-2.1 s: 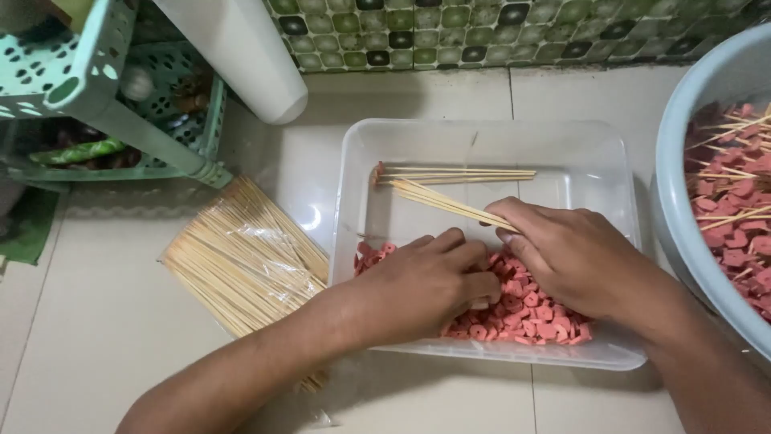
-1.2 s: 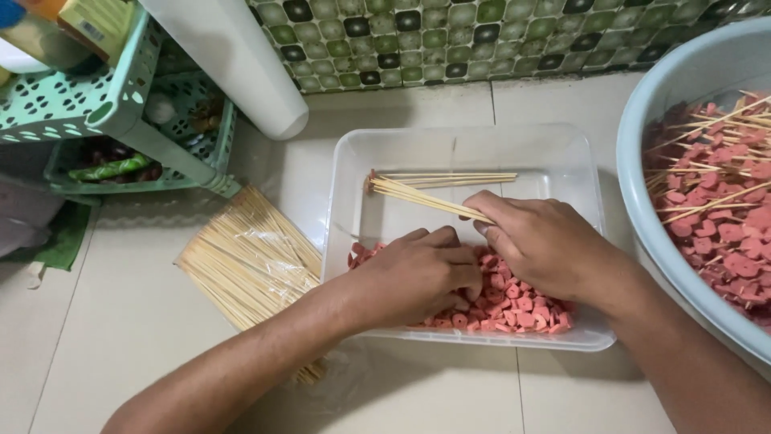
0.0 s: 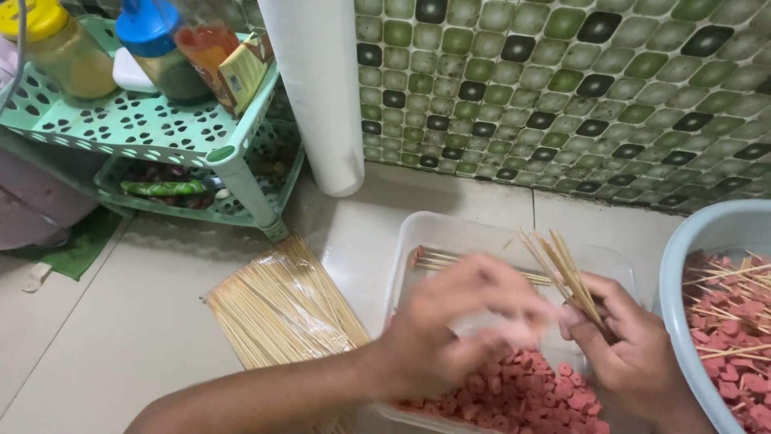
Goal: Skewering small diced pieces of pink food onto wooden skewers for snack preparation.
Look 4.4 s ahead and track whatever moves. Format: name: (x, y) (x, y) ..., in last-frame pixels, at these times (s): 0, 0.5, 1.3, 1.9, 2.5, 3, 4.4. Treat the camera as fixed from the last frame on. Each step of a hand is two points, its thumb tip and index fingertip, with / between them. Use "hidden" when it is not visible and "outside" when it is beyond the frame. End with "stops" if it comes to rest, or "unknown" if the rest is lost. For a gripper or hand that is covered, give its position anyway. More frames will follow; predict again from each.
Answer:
bunch of wooden skewers: (573, 287) (581, 293) (568, 293) (571, 291) (567, 291) (563, 271) (460, 262)
small pink food slice: hidden (483, 232) (502, 247) (506, 253) (501, 256) (495, 254) hidden
left hand: (528, 336)/(549, 321) (478, 244)/(496, 226) (496, 258)/(515, 240) (502, 267)/(520, 246) (490, 256)/(500, 249) (471, 243)/(478, 235) outside/(528, 427)
right hand: (574, 325)/(565, 284) (572, 326)/(561, 306) (563, 326)/(557, 305) (566, 326)/(559, 305) (563, 325)/(554, 308) (569, 316)/(555, 309) (487, 279)/(491, 279)

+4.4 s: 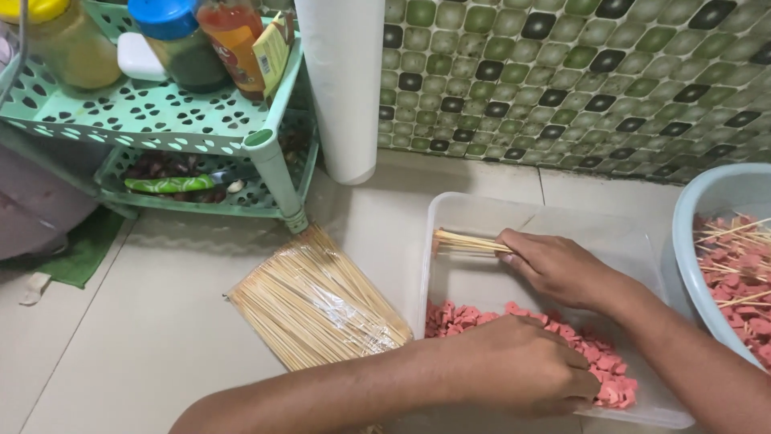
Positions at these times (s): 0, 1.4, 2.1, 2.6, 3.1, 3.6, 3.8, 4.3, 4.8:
bunch of wooden skewers: (479, 244) (482, 243) (483, 247) (521, 245) (524, 269) (516, 278) (514, 282) (518, 280) (526, 274)
single wooden skewer: hidden (468, 262) (469, 259) (515, 260) stops
left hand: (576, 400)/(570, 389) (572, 397)/(568, 387) (570, 398)/(570, 388) (534, 334)/(540, 322) (545, 361)/(559, 353) (544, 368)/(547, 354) (548, 370)/(547, 360) (523, 376)/(541, 380) (541, 381)/(550, 382)
right hand: (508, 258)/(510, 258) (506, 262)/(505, 255) (504, 266)/(507, 254) (562, 276)/(544, 266) (568, 298)/(549, 282) (564, 306)/(544, 287) (565, 309)/(542, 292) (568, 305)/(548, 291) (566, 300)/(546, 281)

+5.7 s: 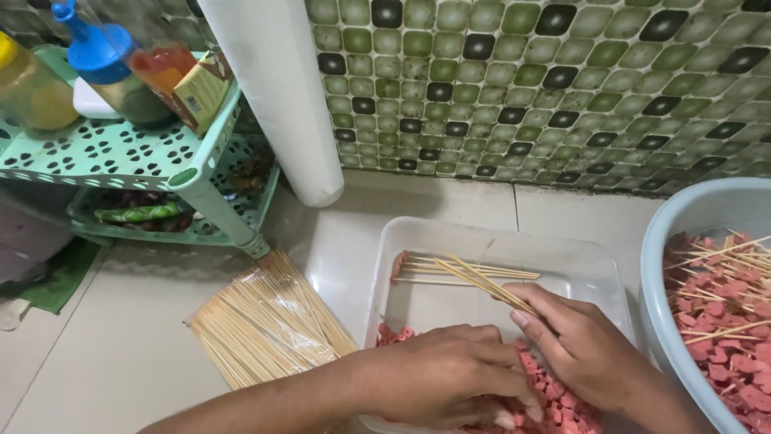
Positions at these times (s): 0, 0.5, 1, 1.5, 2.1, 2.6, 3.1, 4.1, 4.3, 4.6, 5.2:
bunch of wooden skewers: (492, 288) (530, 272) (521, 284) (532, 284) (532, 283) (530, 282) (531, 279) (443, 273) (438, 273) (440, 264) (438, 264)
small pink food slice: hidden (447, 245) (454, 241) (452, 242) (459, 248) (467, 255) (465, 258) hidden hidden hidden hidden
single wooden skewer: hidden hidden hidden (493, 273) (498, 278) (500, 282) (501, 283) (431, 284) stops
left hand: (496, 423)/(531, 416) (443, 255)/(457, 233) (449, 248)/(466, 233) (446, 249)/(463, 232) (453, 253)/(471, 238) (449, 255)/(461, 234) (437, 251)/(442, 246) outside stops
right hand: (525, 320)/(505, 290) (542, 312)/(536, 282) (539, 321)/(529, 294) (538, 321)/(529, 299) (537, 321)/(528, 298) (538, 321)/(526, 299) (540, 318)/(527, 300) (477, 293)/(482, 299) (466, 293)/(472, 298) (469, 282)/(476, 287) (458, 291)/(459, 289)

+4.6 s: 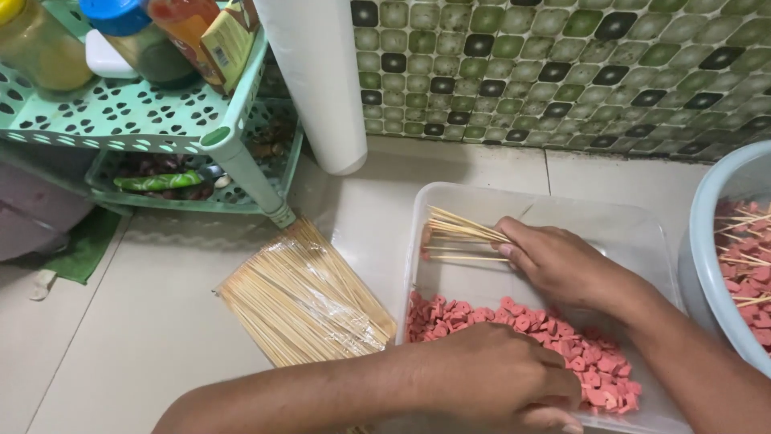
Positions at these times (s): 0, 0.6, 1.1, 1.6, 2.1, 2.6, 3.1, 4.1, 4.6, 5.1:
bunch of wooden skewers: (475, 230) (472, 230) (468, 240) (503, 215) (525, 260) (516, 270) (514, 272) (516, 271) (517, 267) (528, 252)
single wooden skewer: (467, 251) (461, 250) (482, 251) (506, 251) stops
left hand: (565, 422)/(560, 401) (562, 425)/(560, 406) (566, 424)/(559, 402) (556, 352)/(553, 343) (523, 365)/(544, 360) (509, 364)/(525, 365) (512, 372)/(534, 371) (512, 369)/(523, 369) (521, 378)/(516, 379) (534, 387)/(562, 374)
right hand: (505, 249)/(511, 254) (495, 258)/(494, 256) (491, 265)/(495, 266) (529, 243)/(521, 236) (561, 287)/(541, 275) (559, 295)/(546, 287) (558, 298)/(543, 285) (555, 296)/(535, 281) (558, 295)/(540, 279) (563, 282)/(543, 261)

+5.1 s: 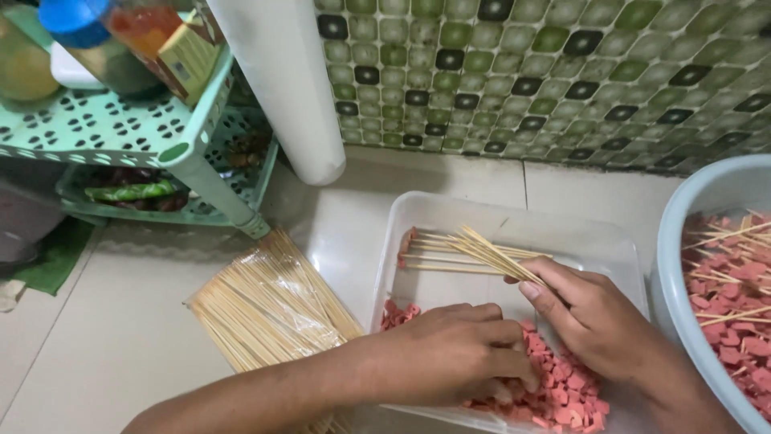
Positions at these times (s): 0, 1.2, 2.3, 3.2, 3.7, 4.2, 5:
bunch of wooden skewers: (500, 260) (549, 246) (560, 258) (556, 268) (561, 265) (563, 263) (562, 270)
small pink food slice: hidden (534, 307) (472, 218) (476, 228) (476, 237) stops
left hand: (496, 397)/(524, 385) (524, 325)/(535, 301) (473, 235)/(479, 203) (480, 248)/(480, 217) (485, 254)/(476, 222) (484, 252)/(478, 231) (484, 251)/(481, 227)
right hand: (533, 291)/(515, 270) (558, 277)/(543, 254) (557, 284)/(551, 271) (549, 293)/(546, 287) stops

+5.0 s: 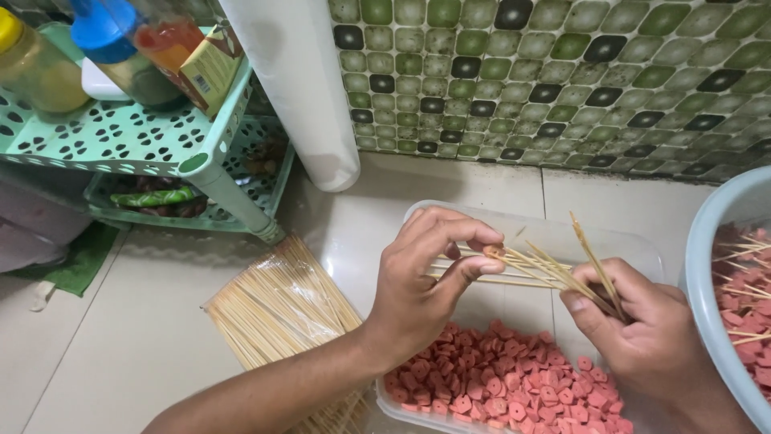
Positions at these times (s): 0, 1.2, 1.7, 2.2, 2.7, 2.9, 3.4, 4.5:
bunch of wooden skewers: (583, 282) (588, 279) (596, 280) (592, 276) (589, 280) (588, 275) (609, 278) (610, 273)
left hand: (501, 264)/(498, 239) (503, 264)/(499, 240) (505, 264)/(501, 239) (508, 266)/(503, 243) (506, 264)/(504, 237) (505, 263)/(505, 238) (503, 258)/(510, 218) (504, 263)/(516, 212)
right hand: (572, 302)/(571, 296) (575, 298)/(578, 291) (576, 298)/(581, 293) (581, 295)/(588, 280) (575, 299)/(580, 289) (580, 298)/(584, 284) (590, 293)/(597, 285) (589, 285)/(597, 282)

